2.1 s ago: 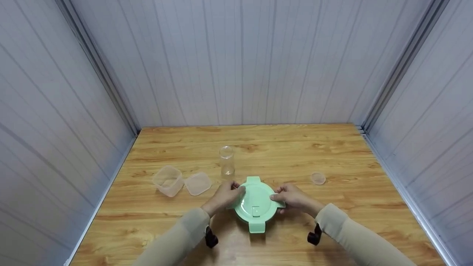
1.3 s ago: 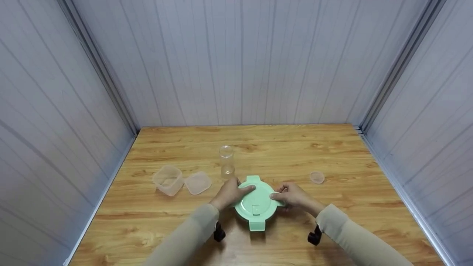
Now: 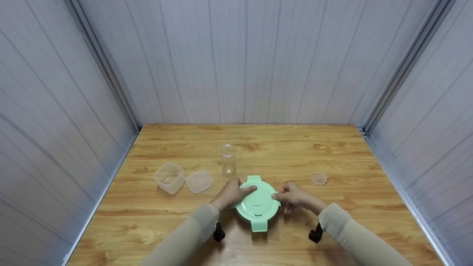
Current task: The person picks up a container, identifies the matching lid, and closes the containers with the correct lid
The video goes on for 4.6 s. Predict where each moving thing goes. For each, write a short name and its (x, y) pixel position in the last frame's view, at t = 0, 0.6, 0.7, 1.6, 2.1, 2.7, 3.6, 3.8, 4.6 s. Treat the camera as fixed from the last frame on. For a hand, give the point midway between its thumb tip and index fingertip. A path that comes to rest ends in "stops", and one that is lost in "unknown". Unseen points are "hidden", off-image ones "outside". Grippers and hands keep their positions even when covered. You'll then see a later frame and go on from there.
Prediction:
left hand: (249, 187) (248, 187) (248, 187) (248, 187) (248, 187) (242, 183) (242, 184) (240, 184) (235, 194)
right hand: (273, 198) (273, 197) (273, 197) (272, 197) (270, 193) (261, 184) stops

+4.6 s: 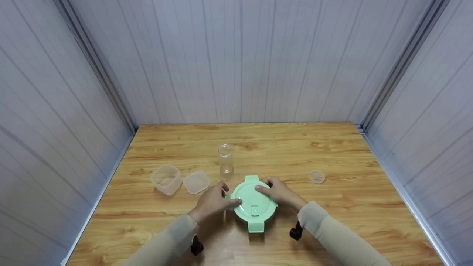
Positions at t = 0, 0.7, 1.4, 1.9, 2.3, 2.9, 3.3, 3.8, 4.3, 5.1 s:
right hand: (257, 186) (257, 187) (257, 187) (257, 186) (258, 187) (258, 187) (258, 187) (258, 187) (259, 187) (252, 178)

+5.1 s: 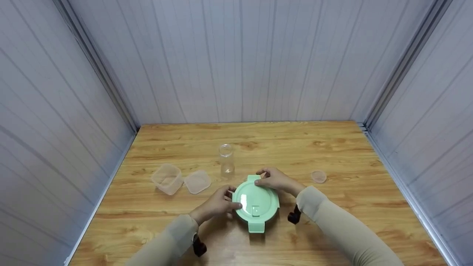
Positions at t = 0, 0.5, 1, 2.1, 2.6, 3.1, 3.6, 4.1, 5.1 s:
left hand: (239, 198) (239, 196) (242, 190) (242, 184) (237, 192) (237, 197) (237, 192) (239, 186) (245, 181)
right hand: (253, 177) (254, 180) (260, 180) (267, 182) (261, 175) (258, 176) (263, 179) (267, 180) (272, 184)

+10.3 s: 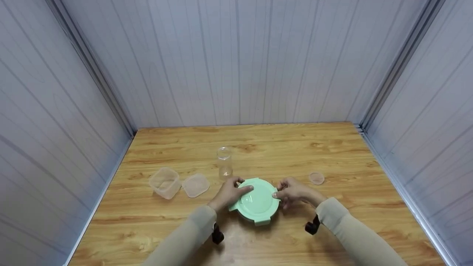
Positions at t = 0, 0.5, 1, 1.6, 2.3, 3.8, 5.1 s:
left hand: (247, 184) (248, 184) (248, 184) (247, 184) (242, 185) (234, 198) (235, 201)
right hand: (273, 193) (274, 193) (273, 193) (271, 191) (263, 180) (258, 184) (261, 185)

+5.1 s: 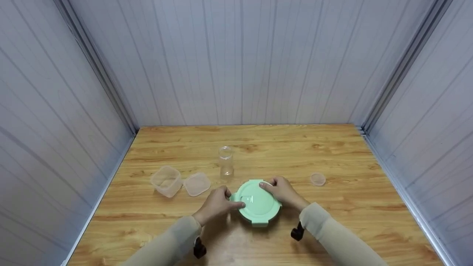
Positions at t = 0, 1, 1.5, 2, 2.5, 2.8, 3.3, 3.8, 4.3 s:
left hand: (235, 201) (237, 201) (239, 202) (238, 201) (240, 196) stops
right hand: (262, 185) (263, 186) (262, 186) (262, 186) (264, 184) (266, 183) (269, 189) (272, 193) (272, 193)

